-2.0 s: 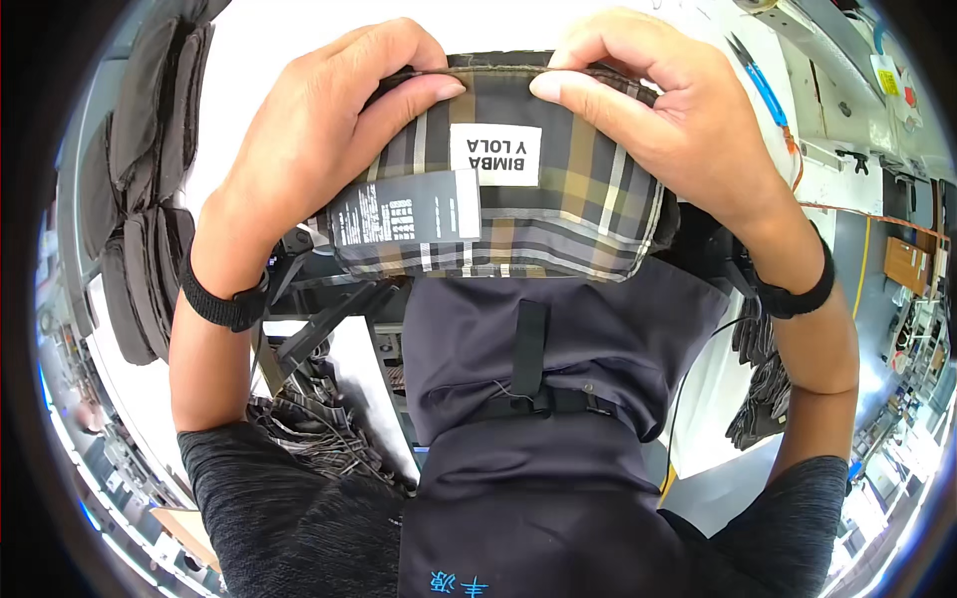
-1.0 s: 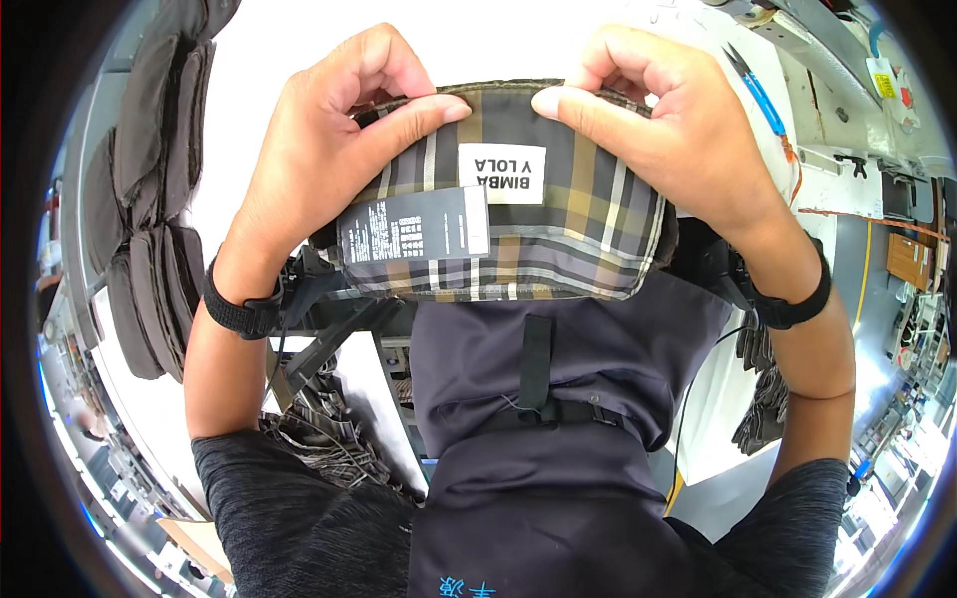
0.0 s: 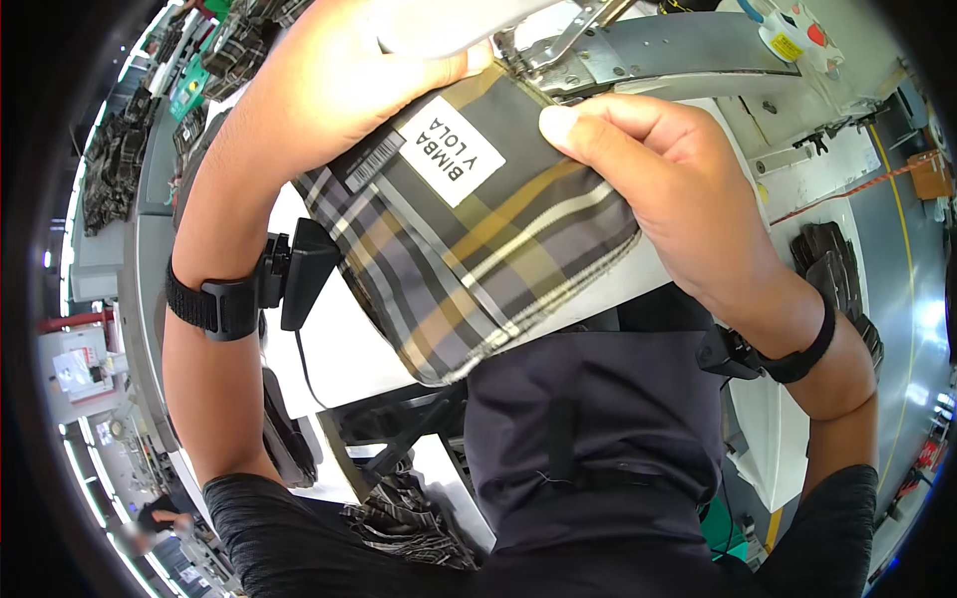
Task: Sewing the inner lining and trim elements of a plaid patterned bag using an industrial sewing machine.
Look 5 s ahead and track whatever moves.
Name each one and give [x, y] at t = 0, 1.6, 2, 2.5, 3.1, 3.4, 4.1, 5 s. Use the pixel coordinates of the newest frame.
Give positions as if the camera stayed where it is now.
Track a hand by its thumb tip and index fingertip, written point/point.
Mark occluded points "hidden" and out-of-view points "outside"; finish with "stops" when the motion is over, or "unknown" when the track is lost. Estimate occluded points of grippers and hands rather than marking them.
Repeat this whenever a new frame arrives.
plaid-lined bag: [464, 221] [468, 181] [492, 204] [505, 173] [503, 190] [475, 175] [487, 187] [488, 170]
left hand: [480, 36]/outside [477, 237]/[465, 127] [482, 104]/[477, 83] [489, 190]/[530, 156] [485, 177]/[524, 140] [461, 143]/[490, 110] [460, 134]/[497, 97] [471, 129]/[494, 100]
right hand: [552, 138]/[536, 150] [522, 112]/[515, 155] [498, 127]/[506, 148] [570, 207]/[569, 155] [551, 193]/[521, 143] [525, 156]/[505, 124] [544, 195]/[507, 152] [547, 177]/[517, 126]

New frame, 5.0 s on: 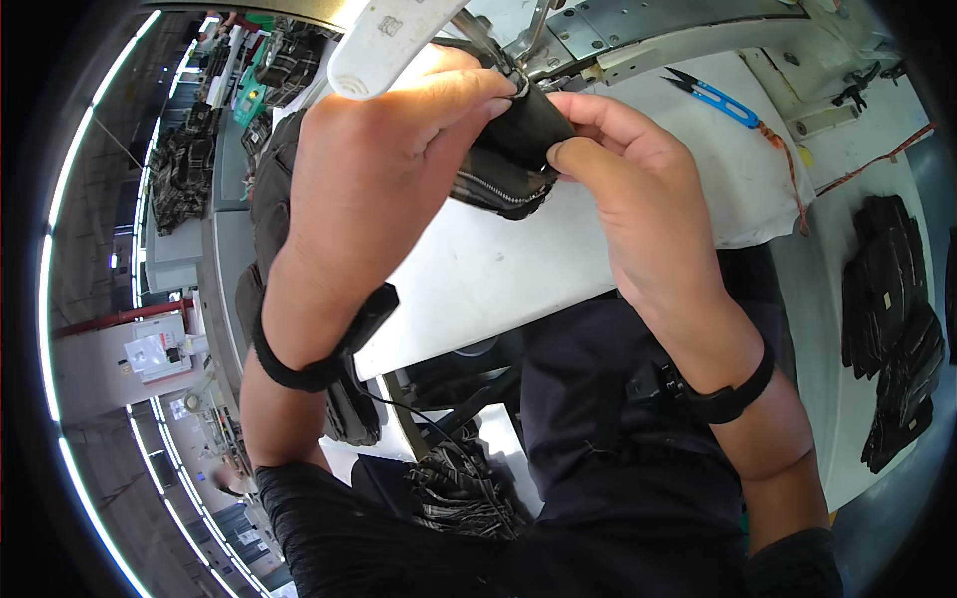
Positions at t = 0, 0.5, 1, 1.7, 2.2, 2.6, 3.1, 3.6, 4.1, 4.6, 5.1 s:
plaid-lined bag: [501, 149] [360, 163] [460, 113] [518, 193] [523, 195] [428, 179] [388, 189] [343, 181] [324, 175] [440, 188] [445, 197]
left hand: [479, 116]/[494, 89] [506, 99]/[496, 93] [513, 165]/[515, 131] [518, 149]/[509, 125] [527, 157]/[513, 135] [533, 181]/[540, 152] [536, 197]/[546, 156] [509, 131]/[513, 101] [466, 130]/[457, 122] [440, 104]/[476, 66] [456, 122]/[493, 85]
right hand: [555, 150]/[528, 106] [536, 136]/[517, 106] [543, 142]/[532, 110] [572, 176]/[574, 180] [556, 181]/[564, 146] [570, 191]/[560, 146] [577, 186]/[555, 139] [539, 139]/[518, 107] [512, 110]/[523, 118] [532, 151]/[529, 120] [530, 142]/[522, 103]

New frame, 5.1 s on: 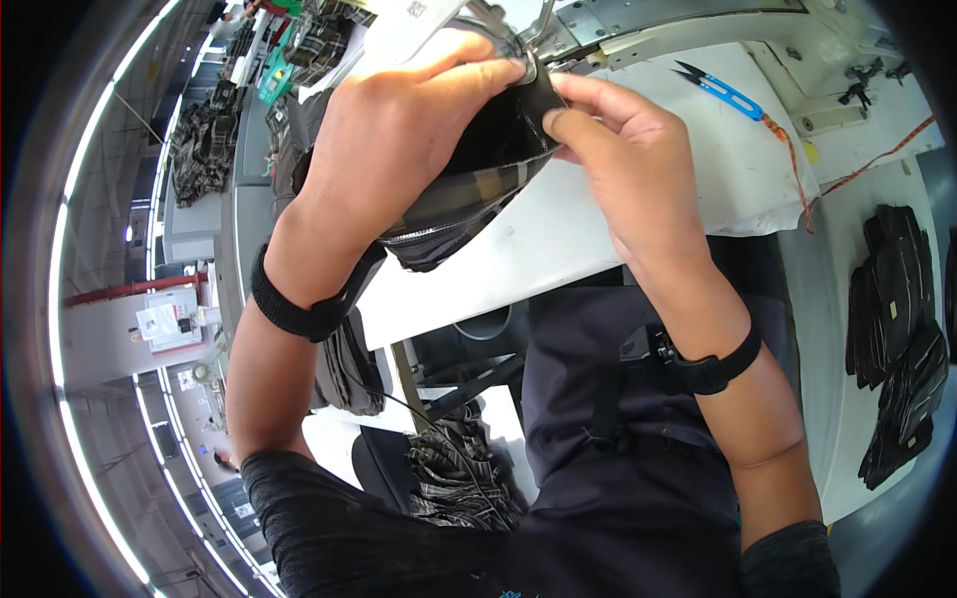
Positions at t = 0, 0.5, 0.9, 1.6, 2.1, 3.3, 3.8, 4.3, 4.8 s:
plaid-lined bag: [464, 164] [518, 192] [445, 132] [479, 153] [460, 130] [468, 82] [487, 134] [500, 156] [485, 129]
left hand: [478, 97]/[513, 65] [514, 90]/[514, 71] [551, 118]/[535, 85] [587, 225]/[596, 184] [571, 196]/[572, 147] [486, 128]/[471, 102] [487, 88]/[499, 59] [511, 130]/[532, 101] [475, 99]/[503, 66]
right hand: [545, 119]/[539, 85] [555, 118]/[534, 99] [571, 115]/[545, 103] [615, 219]/[589, 187] [599, 183]/[572, 151] [520, 90]/[525, 92] [546, 138]/[531, 100] [552, 134]/[540, 102] [534, 84]/[541, 90]

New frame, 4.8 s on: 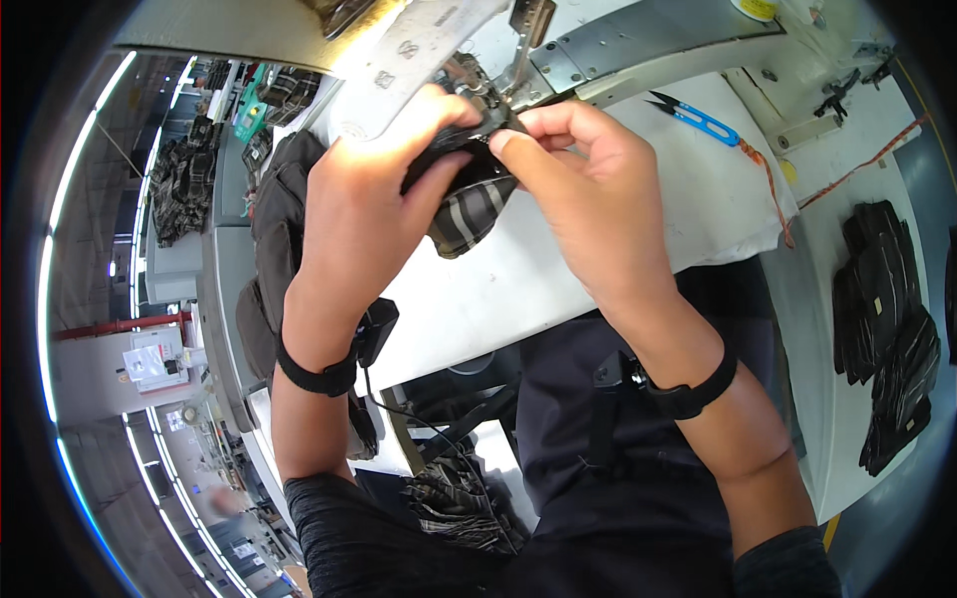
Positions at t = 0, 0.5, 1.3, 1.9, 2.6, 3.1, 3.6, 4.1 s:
plaid-lined bag: [456, 187] [445, 192] [464, 185] [343, 173] [461, 201] [396, 153] [357, 228] [369, 205]
left hand: [445, 154]/[471, 119] [440, 152]/[482, 126] [459, 166]/[469, 130] [474, 163]/[487, 135] [456, 149]/[451, 125] [480, 159]/[477, 137] [510, 149]/[499, 136] [494, 177]/[491, 146]
right hand: [503, 138]/[510, 142] [505, 167]/[507, 138] [513, 183]/[532, 190] [512, 182]/[540, 204] [526, 195]/[528, 205] [529, 197]/[510, 178] [536, 193]/[496, 142] [522, 175]/[486, 147]

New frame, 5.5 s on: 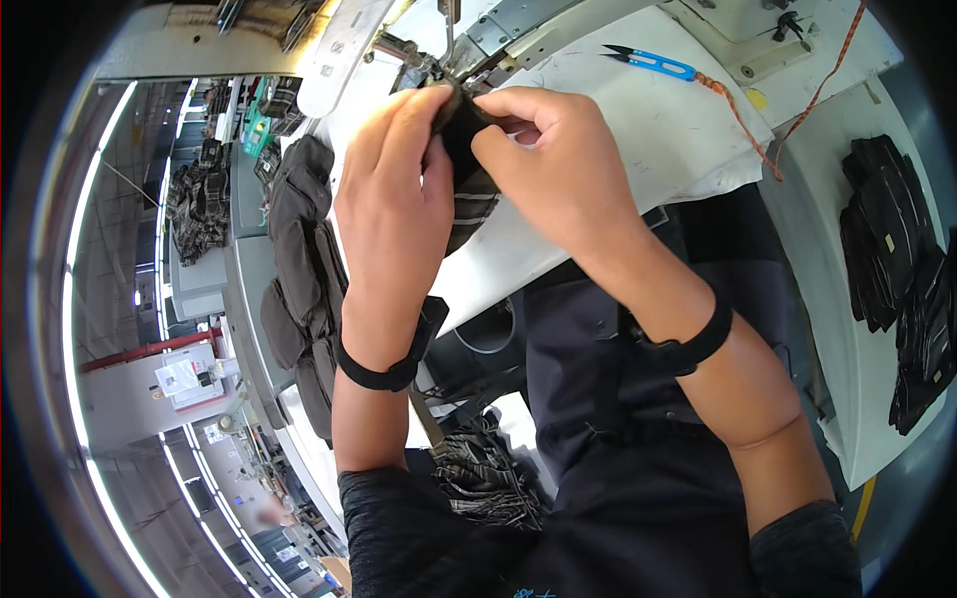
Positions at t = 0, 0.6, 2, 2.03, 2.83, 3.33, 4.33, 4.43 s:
plaid-lined bag: [461, 172] [452, 175] [434, 215] [436, 215] [428, 206] [436, 215] [479, 193] [483, 189]
left hand: [425, 138]/[436, 91] [436, 147]/[452, 117] [416, 122]/[436, 92] [419, 123]/[436, 93] [412, 127]/[431, 93] [430, 133]/[431, 95] [466, 124]/[451, 104] [461, 147]/[457, 112]
right hand: [483, 136]/[475, 113] [491, 146]/[477, 127] [464, 126]/[496, 145] [464, 125]/[497, 146] [457, 116]/[474, 118] [463, 118]/[483, 132] [478, 115]/[471, 139] [483, 119]/[471, 148]

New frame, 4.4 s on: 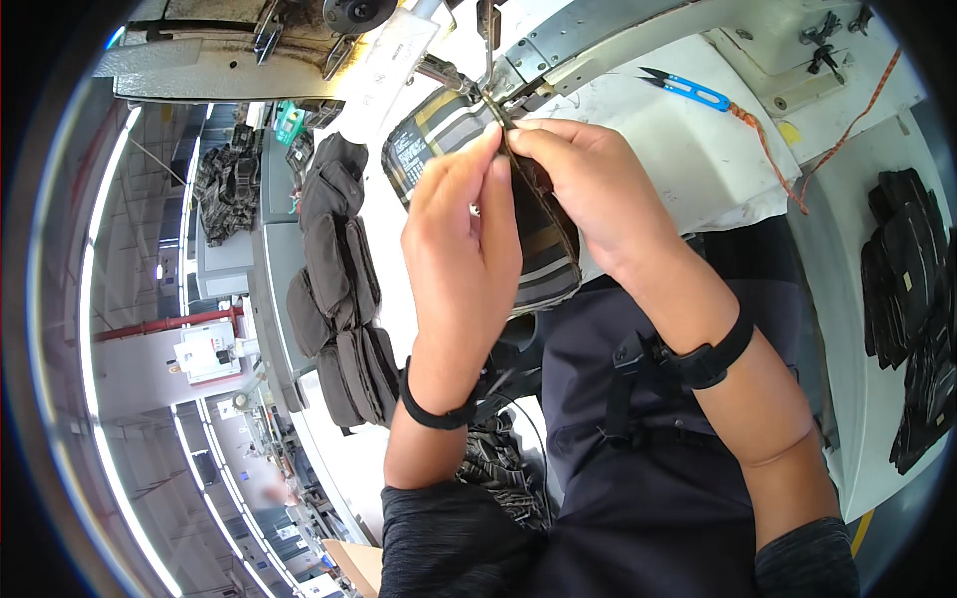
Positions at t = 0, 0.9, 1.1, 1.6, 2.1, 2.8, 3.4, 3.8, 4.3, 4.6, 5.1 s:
plaid-lined bag: [516, 209] [466, 218] [469, 219] [478, 214] [479, 223] [487, 213] [459, 178] [433, 141] [464, 116] [463, 124] [483, 118]
left hand: [497, 168]/[494, 132] [452, 265]/[367, 208] [450, 271]/[376, 215] [454, 272]/[417, 227] [459, 323]/[421, 271] [476, 328]/[444, 273] [442, 264]/[413, 228] [426, 215]/[403, 190] [440, 180]/[453, 197] [448, 186]/[462, 209] [474, 174]/[492, 207]
right hand: [519, 139]/[507, 167] [516, 110]/[523, 127] [510, 124]/[523, 141] [514, 148]/[521, 167] [544, 221]/[549, 223] [546, 203]/[612, 238] [511, 146]/[564, 179] [509, 124]/[536, 155] [702, 109]/[691, 80] [709, 98]/[693, 74] [710, 92]/[692, 68]

